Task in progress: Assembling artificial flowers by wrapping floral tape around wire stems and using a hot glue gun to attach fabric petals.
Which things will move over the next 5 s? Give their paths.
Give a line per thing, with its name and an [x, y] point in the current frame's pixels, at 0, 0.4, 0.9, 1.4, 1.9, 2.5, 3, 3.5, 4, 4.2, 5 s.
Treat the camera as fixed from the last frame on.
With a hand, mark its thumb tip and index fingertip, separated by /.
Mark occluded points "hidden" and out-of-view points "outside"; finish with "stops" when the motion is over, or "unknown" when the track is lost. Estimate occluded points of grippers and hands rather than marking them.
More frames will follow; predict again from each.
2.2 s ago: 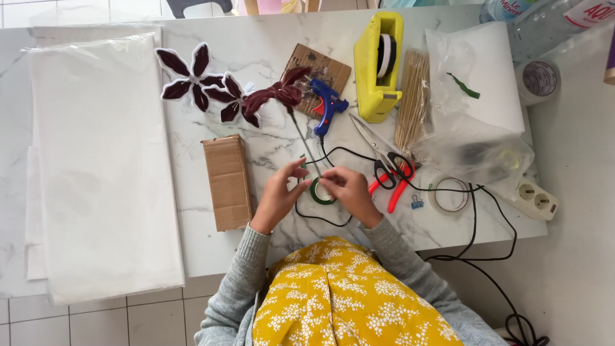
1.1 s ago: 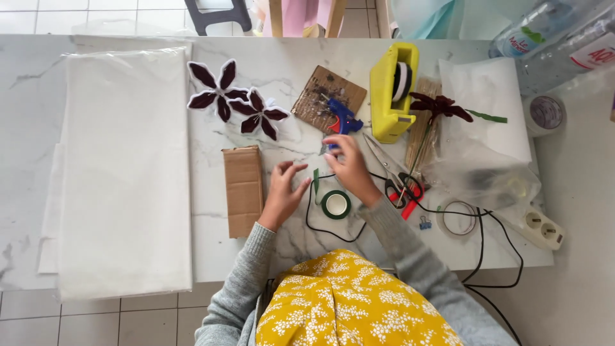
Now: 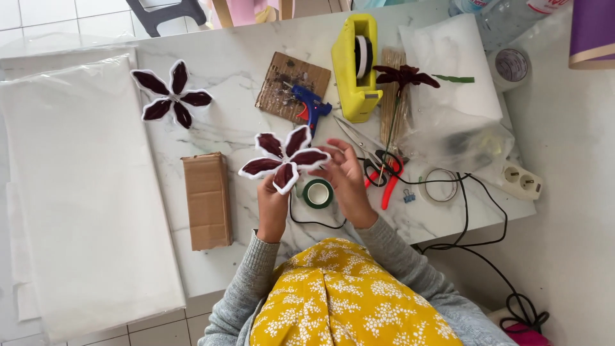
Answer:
maroon flower with white edges: [285, 161] [303, 178] [304, 180] [309, 192] [299, 180] [280, 161] [284, 162] [283, 163] [281, 163] [286, 164] [286, 158]
left hand: [295, 173]/[292, 163] [301, 191]/[300, 184] [299, 198]/[300, 190] [303, 202]/[305, 187] [296, 195]/[294, 184] [285, 181]/[285, 175] [290, 180]/[290, 176] [292, 181]/[291, 178] [291, 180]/[290, 179] [294, 183]/[291, 178] [298, 176]/[297, 171]
right hand: [324, 159]/[325, 141] [299, 193]/[302, 189] [305, 197]/[310, 189] [333, 174]/[327, 177] [309, 189]/[312, 176] [393, 158]/[393, 152] [377, 171]/[377, 167] [380, 165]/[389, 167] [391, 166]/[391, 162] [384, 165]/[388, 164] [386, 184]/[386, 185]

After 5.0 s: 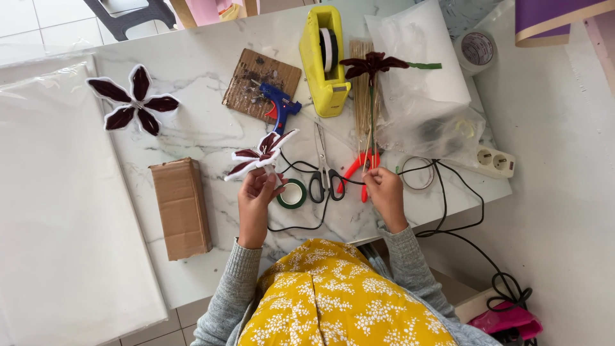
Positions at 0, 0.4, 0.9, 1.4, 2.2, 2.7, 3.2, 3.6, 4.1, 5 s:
maroon flower with white edges: [262, 157] [264, 160] [263, 155] [224, 139] [224, 141] [226, 141] [226, 144] [225, 143] [248, 145] [263, 158]
wooden skewer: [370, 144] [370, 139] [341, 169] [273, 191] [279, 188] [282, 186] [280, 188] [276, 199] [282, 206] [288, 221]
left hand: [273, 174]/[272, 169] [275, 178]/[274, 172] [275, 171]/[269, 161] [237, 155]/[238, 155] [234, 155]/[235, 153] [229, 160]/[225, 145] [235, 162]/[237, 161] [238, 161]/[238, 155] [257, 163]/[250, 152] [268, 172]/[265, 162]
right hand: [365, 175]/[366, 176] [371, 164]/[375, 164] [315, 219]/[325, 200] [290, 215]/[281, 210] [300, 213]/[293, 203] [312, 212]/[303, 201] [307, 215]/[298, 205] [292, 223]/[279, 214] [286, 183]/[282, 174] [277, 171]/[271, 169]

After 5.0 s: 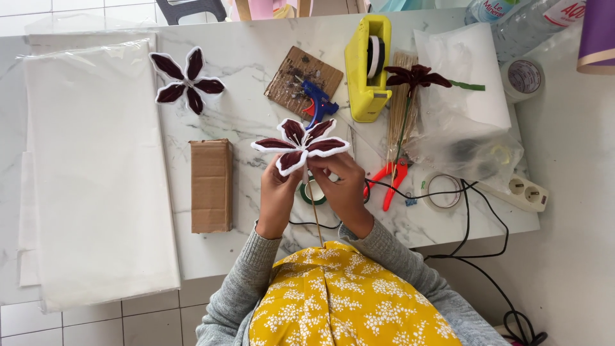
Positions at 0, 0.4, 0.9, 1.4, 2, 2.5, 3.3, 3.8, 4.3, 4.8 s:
maroon flower with white edges: [302, 147] [300, 148] [303, 150] [304, 151] [292, 146] [283, 139] [295, 134] [294, 142] [297, 147] [302, 149]
wooden skewer: [315, 211] [314, 210] [316, 205] [309, 208] [304, 196] [304, 198] [305, 201] [305, 201] [304, 211] [301, 214]
left hand: [304, 161]/[302, 151] [304, 164]/[302, 153] [304, 163]/[303, 157] [307, 163]/[305, 161] [298, 161]/[296, 160] [289, 156]/[289, 161] [298, 154]/[294, 155] [297, 158]/[292, 158] [299, 168]/[295, 170] [299, 171]/[297, 168]
right hand: [312, 162]/[307, 159] [306, 169]/[306, 160] [308, 167]/[315, 168] [308, 170]/[306, 163] [309, 165]/[300, 167] [314, 166]/[310, 152] [296, 172]/[301, 168] [303, 162]/[304, 154] [308, 167]/[304, 162] [307, 165]/[304, 164]

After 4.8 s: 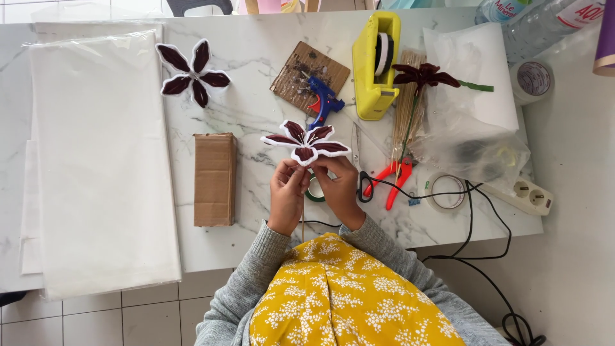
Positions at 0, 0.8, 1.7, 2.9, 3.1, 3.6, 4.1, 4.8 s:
right hand: [311, 161]/[308, 159] [304, 165]/[304, 164] [302, 165]/[306, 157] [298, 190]/[298, 190] [300, 187]/[299, 188] [303, 170]/[304, 162] [305, 170]/[302, 165] [297, 180]/[298, 165]

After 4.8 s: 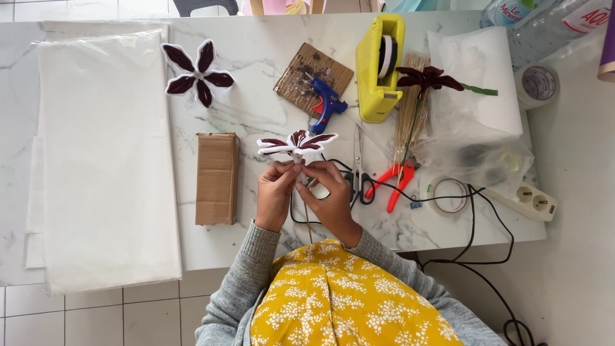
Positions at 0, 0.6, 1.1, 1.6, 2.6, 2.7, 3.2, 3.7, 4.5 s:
maroon flower with white edges: [297, 145] [299, 143] [287, 144] [286, 145] [288, 145] [290, 146] [289, 146] [286, 144] [285, 130]
right hand: [299, 181]/[300, 166] [308, 168]/[309, 164] [302, 178]/[301, 165] [298, 174]/[299, 172] [303, 170]/[300, 171] [303, 171]/[299, 171] [300, 171]/[302, 171] [300, 171]/[302, 169] [298, 160]/[300, 156]

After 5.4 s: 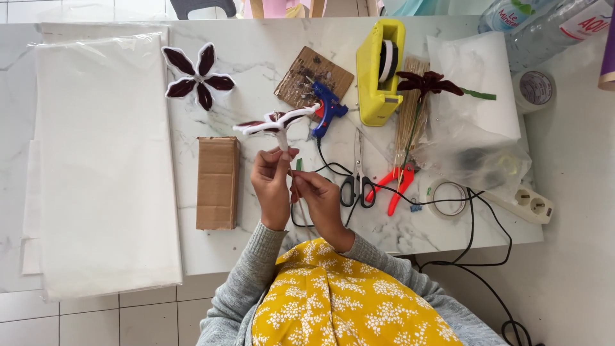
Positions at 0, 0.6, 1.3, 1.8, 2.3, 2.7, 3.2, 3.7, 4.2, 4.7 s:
maroon flower with white edges: [277, 124] [287, 127] [265, 140] [277, 140] [287, 133] [288, 133] [285, 138] [275, 137] stops
wooden skewer: [297, 195] [298, 202] [281, 205] [285, 207] [291, 208] [289, 208] [290, 209] [282, 211] [285, 213] [289, 211]
strip of green floral tape: [299, 165] [299, 165] [299, 165] [310, 155] [301, 160] [302, 161] [306, 162] [291, 169] [297, 171] [292, 175]
left hand: [288, 153]/[282, 164] [290, 158]/[286, 163] [274, 167]/[269, 170] [283, 166]/[279, 169] [288, 159]/[286, 164] [289, 160]/[287, 162] [286, 165]/[284, 167] [276, 166]/[277, 167] [282, 168]/[280, 168] [284, 163]/[281, 168]
right hand: [297, 178]/[291, 175] [292, 180]/[291, 175] [295, 173]/[306, 169] [301, 165]/[314, 155] [299, 169]/[310, 152] [300, 166]/[301, 154] [318, 145]/[315, 144] [325, 129]/[329, 134] [303, 154]/[297, 174] [298, 170]/[300, 162]

